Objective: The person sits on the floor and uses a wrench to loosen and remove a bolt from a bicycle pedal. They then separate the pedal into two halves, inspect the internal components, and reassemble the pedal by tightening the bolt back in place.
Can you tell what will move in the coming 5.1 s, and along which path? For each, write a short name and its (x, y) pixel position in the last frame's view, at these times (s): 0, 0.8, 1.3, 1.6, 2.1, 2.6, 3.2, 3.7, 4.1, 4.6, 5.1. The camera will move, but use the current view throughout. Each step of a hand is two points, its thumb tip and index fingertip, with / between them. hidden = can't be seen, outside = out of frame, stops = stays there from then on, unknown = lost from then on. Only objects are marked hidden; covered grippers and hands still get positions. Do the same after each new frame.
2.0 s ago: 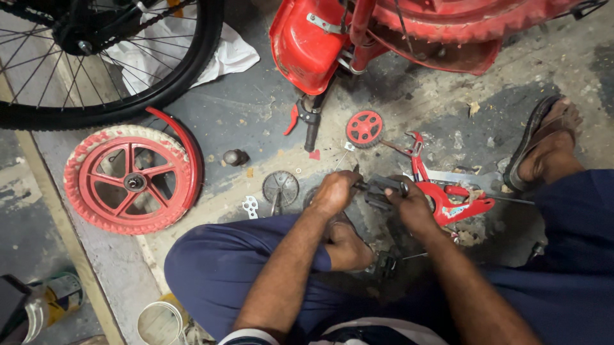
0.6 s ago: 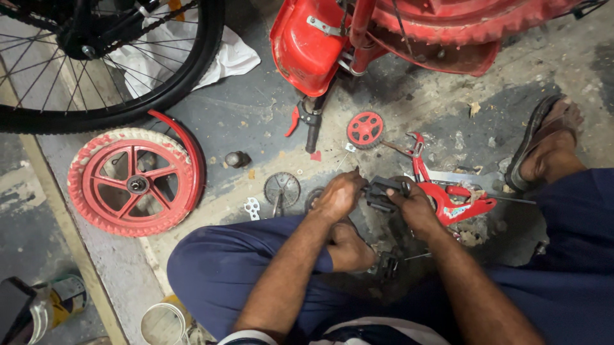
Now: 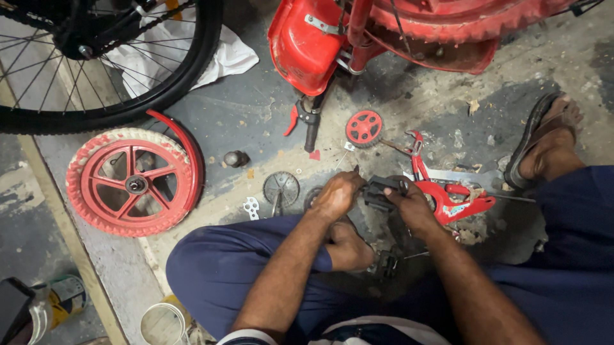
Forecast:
silver open-end wrench: hidden hidden (404, 190) (403, 192) (400, 209) (396, 226) (391, 226) (411, 193) (409, 177) (402, 170) (390, 172)
left hand: (355, 190)/(364, 183) (356, 190)/(364, 182) (356, 188)/(362, 181) (355, 189)/(362, 182) (367, 186)/(359, 170) (376, 191)/(357, 175) (380, 187)/(362, 171) (370, 182)/(357, 167) (377, 183)/(367, 171) stops
right hand: (385, 190)/(384, 181) (385, 190)/(383, 182) (383, 191)/(382, 183) (383, 190)/(382, 183) (386, 189)/(383, 184) (383, 196)/(383, 193) (380, 198)/(385, 199) (398, 184)/(404, 184) (416, 175)/(407, 174) (418, 173)/(407, 162) (406, 175)/(396, 167)

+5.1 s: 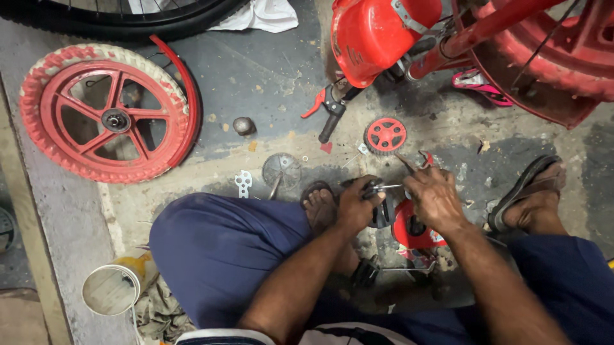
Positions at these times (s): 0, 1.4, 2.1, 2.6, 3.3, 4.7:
black bicycle pedal with crank arm: (380, 206) (361, 202) (356, 194) (384, 212) (386, 212) (345, 196)
silver open-end wrench: (399, 186) (378, 190) (367, 184) (429, 200) hidden hidden
left hand: (383, 196)/(377, 180) (364, 190)/(358, 174) (360, 193)/(354, 177) (395, 216)/(389, 187) (399, 215)/(392, 187) (356, 178)/(355, 166)
right hand: (414, 194)/(406, 183) (378, 192)/(385, 193) (361, 189)/(358, 178) (441, 208)/(445, 204) (406, 199)/(410, 197) (358, 180)/(363, 173)

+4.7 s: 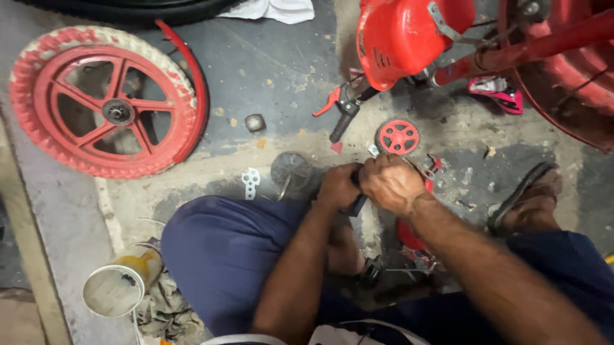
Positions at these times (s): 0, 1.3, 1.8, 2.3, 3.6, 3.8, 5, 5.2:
black bicycle pedal with crank arm: (356, 198) (344, 181) (358, 187) (362, 196) (374, 201) (370, 198) (380, 218) (378, 222)
silver open-end wrench: hidden (355, 179) (376, 190) (410, 204) (399, 210) (386, 211) (387, 217) (385, 218)
left hand: (369, 182)/(367, 168) (346, 179)/(343, 162) (371, 193)/(367, 167) (370, 201)/(369, 169) (379, 208)/(377, 183) (378, 205)/(377, 180) (391, 223)/(388, 210) (391, 224)/(389, 208)
right hand: (372, 185)/(377, 178) (359, 185)/(366, 190) (381, 194)/(387, 195) (408, 208)/(409, 206) (395, 215)/(393, 211) (388, 221)/(389, 213) (386, 215)/(377, 210) (386, 217)/(376, 213)

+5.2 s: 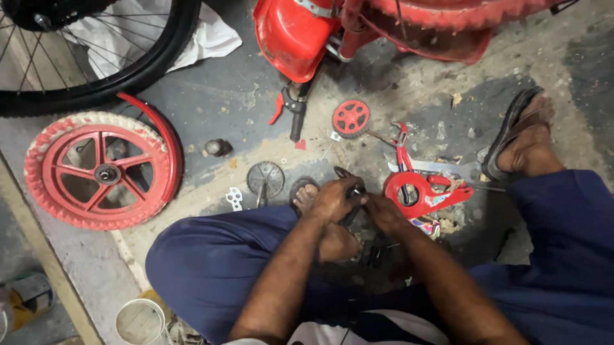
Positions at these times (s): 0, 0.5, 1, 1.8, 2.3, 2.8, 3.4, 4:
black bicycle pedal with crank arm: (353, 201) (365, 209) (363, 206) (357, 202) (357, 202) (353, 194) stops
silver open-end wrench: (363, 196) (377, 204) (407, 206) (390, 193) (389, 191) (380, 190) (371, 187) (365, 186)
left hand: (365, 199)/(361, 185) (377, 210)/(373, 193) (378, 202)/(374, 181) (368, 202)/(364, 176) (366, 197)/(363, 177) (365, 193)/(363, 175) (365, 192)/(363, 176) (358, 191)/(357, 175)
right hand: (359, 194)/(355, 194) (380, 206)/(382, 210) (406, 216)/(406, 212) (366, 212)/(378, 200) (366, 211)/(381, 201) (390, 202)/(390, 193) (391, 201)/(383, 188) (376, 197)/(370, 185)

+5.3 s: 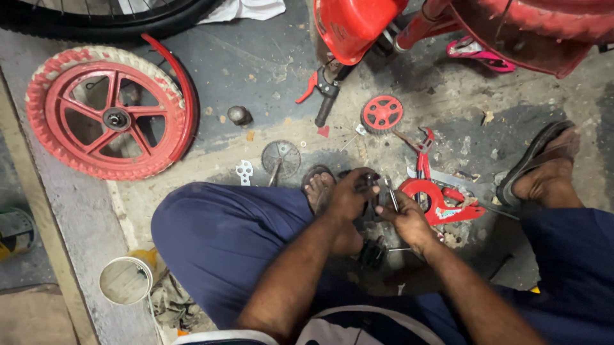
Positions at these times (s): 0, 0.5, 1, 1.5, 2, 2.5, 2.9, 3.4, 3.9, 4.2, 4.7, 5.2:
silver open-end wrench: (393, 199) (397, 200) (396, 201) (398, 199) (396, 198) (394, 198) (392, 178) (382, 176) (372, 173) (377, 180) (397, 185) hidden
right hand: (377, 209)/(376, 197) (378, 209)/(382, 206) (379, 211)/(382, 209) (380, 209)/(384, 205) (381, 207)/(381, 198) (378, 208)/(379, 197) (411, 188)/(402, 176) (352, 197)/(361, 195) (384, 182)/(385, 178) (380, 185)/(378, 177) (412, 192)/(407, 184) (372, 183)/(375, 176)

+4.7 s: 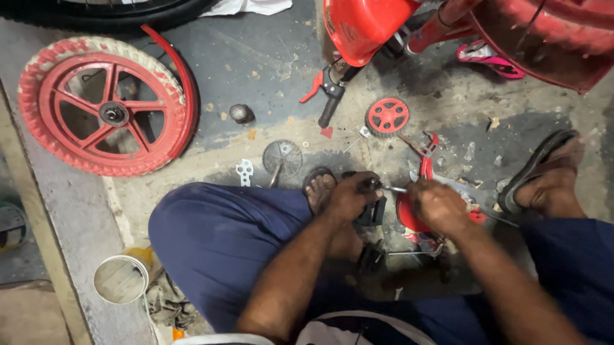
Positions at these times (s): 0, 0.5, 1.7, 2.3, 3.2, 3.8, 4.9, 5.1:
black bicycle pedal with crank arm: (372, 205) (370, 210) (363, 192) (369, 199) stops
silver open-end wrench: (400, 190) hidden (375, 187) (406, 178) (398, 193) stops
left hand: (381, 196)/(376, 179) (383, 191)/(384, 177) (367, 185)/(366, 173) (375, 189)/(373, 175) stops
right hand: (415, 198)/(410, 189) (376, 188)/(379, 181) (376, 194)/(371, 187) (407, 190)/(409, 179) (378, 210)/(384, 197) (379, 206)/(390, 200) stops

